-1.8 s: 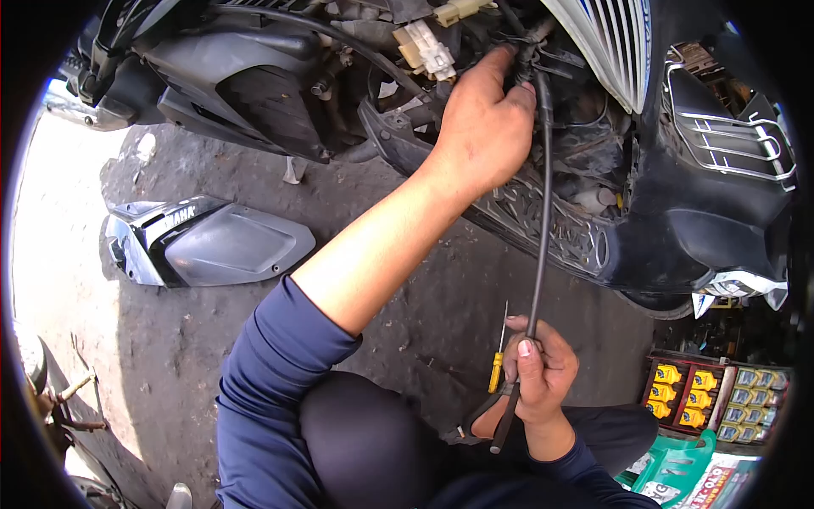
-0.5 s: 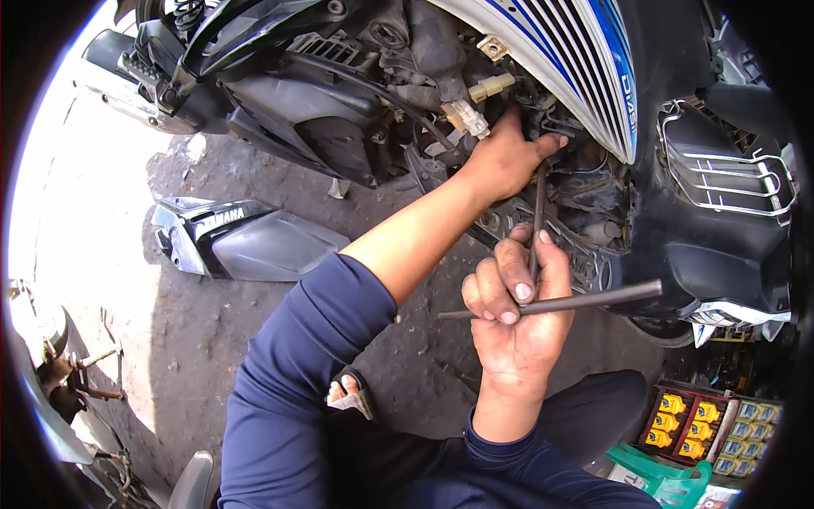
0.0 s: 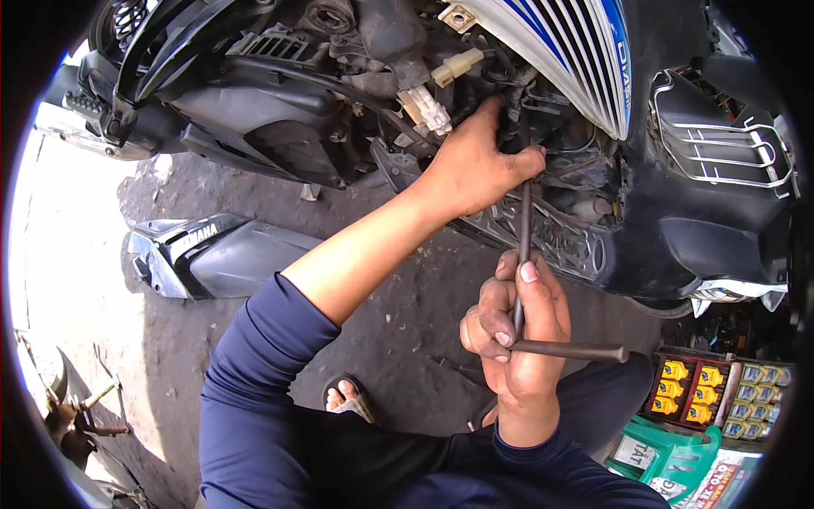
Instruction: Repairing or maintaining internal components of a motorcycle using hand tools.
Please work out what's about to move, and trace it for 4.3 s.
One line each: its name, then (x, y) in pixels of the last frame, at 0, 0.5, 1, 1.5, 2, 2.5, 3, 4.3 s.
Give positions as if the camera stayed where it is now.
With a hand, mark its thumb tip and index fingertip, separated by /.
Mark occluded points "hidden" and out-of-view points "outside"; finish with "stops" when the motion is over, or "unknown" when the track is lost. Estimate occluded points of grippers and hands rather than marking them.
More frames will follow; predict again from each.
dark metal T-handle socket wrench: (525, 242) (521, 246) (502, 218) (508, 227) (502, 222) (507, 221) (495, 211) (487, 215)
left hand: (538, 153)/(502, 110) (529, 174)/(484, 162) (476, 310)/(471, 311) (481, 328)/(484, 309) (457, 359)/(524, 309) (546, 405)/(519, 362) (487, 393)/(527, 363) (497, 330)/(460, 281)
right hand: (533, 262)/(502, 271) (536, 243)/(510, 266) (503, 241)/(485, 258) (511, 218)/(503, 226) (510, 198)/(505, 208) (518, 196)/(505, 199) (509, 179)/(501, 184) (550, 362)/(548, 365)

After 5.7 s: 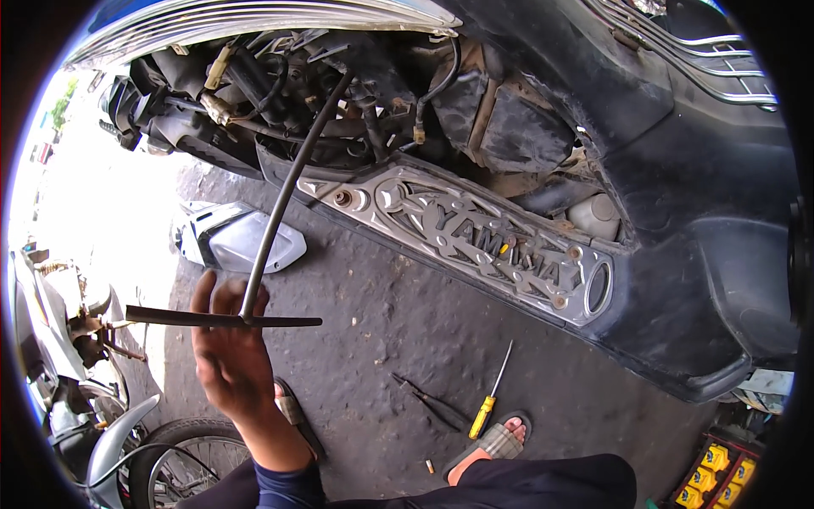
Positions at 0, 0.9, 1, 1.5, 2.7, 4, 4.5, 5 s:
dark metal T-handle socket wrench: (287, 188) (279, 187) (279, 190) (289, 181) (318, 230) (361, 214) (349, 197) (336, 231)
left hand: (196, 360)/(212, 274) (264, 263)/(266, 203) (267, 262)/(258, 206) (261, 265)/(262, 200) (283, 368)/(285, 317) (347, 277)/(383, 231) (347, 268)/(355, 222) (328, 314)/(336, 251)
right hand: (555, 444)/(563, 440) (226, 286)/(236, 264) (218, 284)/(227, 256) (226, 267)/(218, 240) (276, 317)/(272, 324) (359, 210)/(370, 244) (378, 238)/(345, 265) (370, 247)/(329, 241)

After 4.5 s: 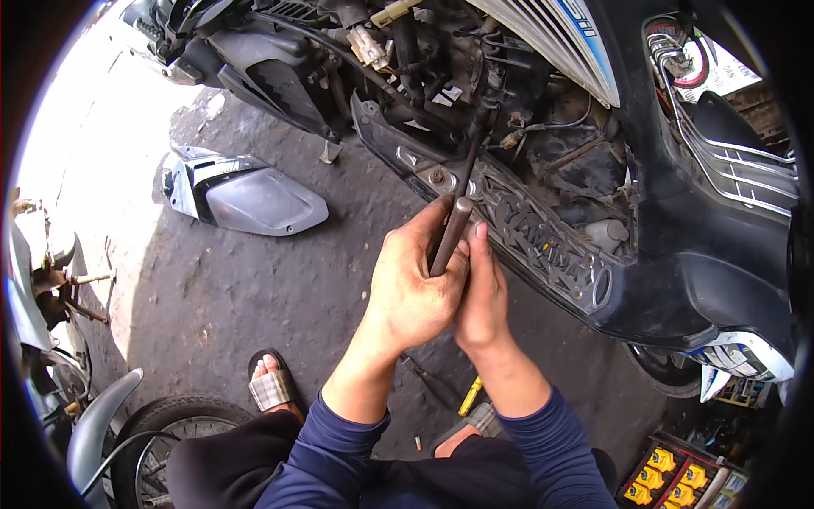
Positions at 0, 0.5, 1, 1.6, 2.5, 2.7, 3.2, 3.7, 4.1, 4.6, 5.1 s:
dark metal T-handle socket wrench: (464, 178) (463, 198) (455, 239) (448, 222) (444, 222) (440, 224) (442, 221) (427, 239) (424, 293) (384, 318) (387, 307)
left hand: (462, 242)/(458, 201) (439, 284)/(446, 224) (420, 343)/(429, 291) (426, 262)/(445, 233) (436, 255)/(443, 247) (435, 253)/(448, 247) (437, 257)/(451, 254) (411, 299)/(413, 270) (371, 320)/(391, 303) (391, 287)/(378, 295) (380, 273)/(370, 275)
right hand: (485, 220)/(437, 239) (472, 226)/(420, 213) (444, 256)/(426, 256) (452, 231)/(463, 246) (444, 254)/(452, 235) (443, 252)/(445, 234) (450, 256)/(444, 235) (558, 215)/(581, 201) (597, 167)/(608, 169) (613, 181)/(619, 175) (617, 183)/(622, 179)

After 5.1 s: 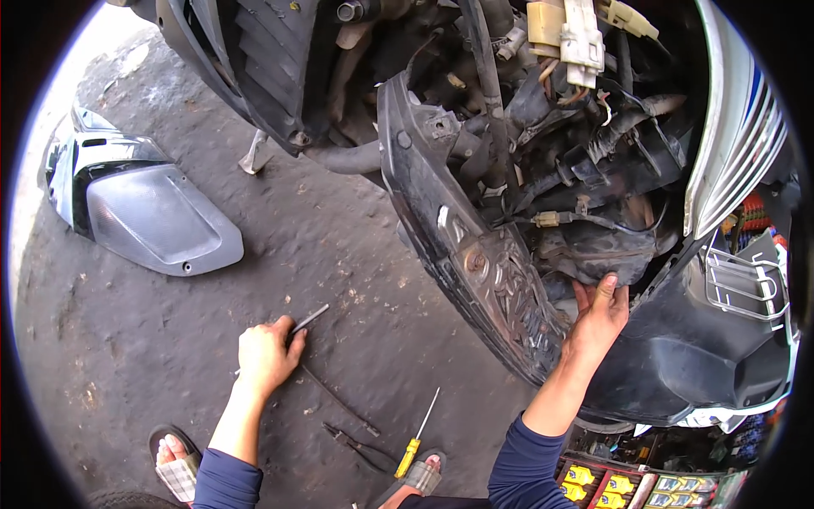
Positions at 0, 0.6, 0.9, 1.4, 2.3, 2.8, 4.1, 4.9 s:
dark metal T-handle socket wrench: (326, 388) (325, 383) (325, 383) (320, 383) (408, 402) stops
left hand: (303, 334)/(289, 333) (303, 332)/(288, 329) (301, 329)/(287, 326) (301, 329)/(283, 325) (605, 179)/(614, 86) (623, 130)/(610, 33) (616, 183)/(627, 136) (596, 211)/(608, 174)
right hand: (614, 271)/(609, 261) (613, 275)/(606, 270) (609, 277)/(606, 272) (654, 224)/(664, 206) (590, 291)/(606, 278) (597, 269)/(597, 267) (594, 315)/(611, 285) (583, 301)/(596, 285)

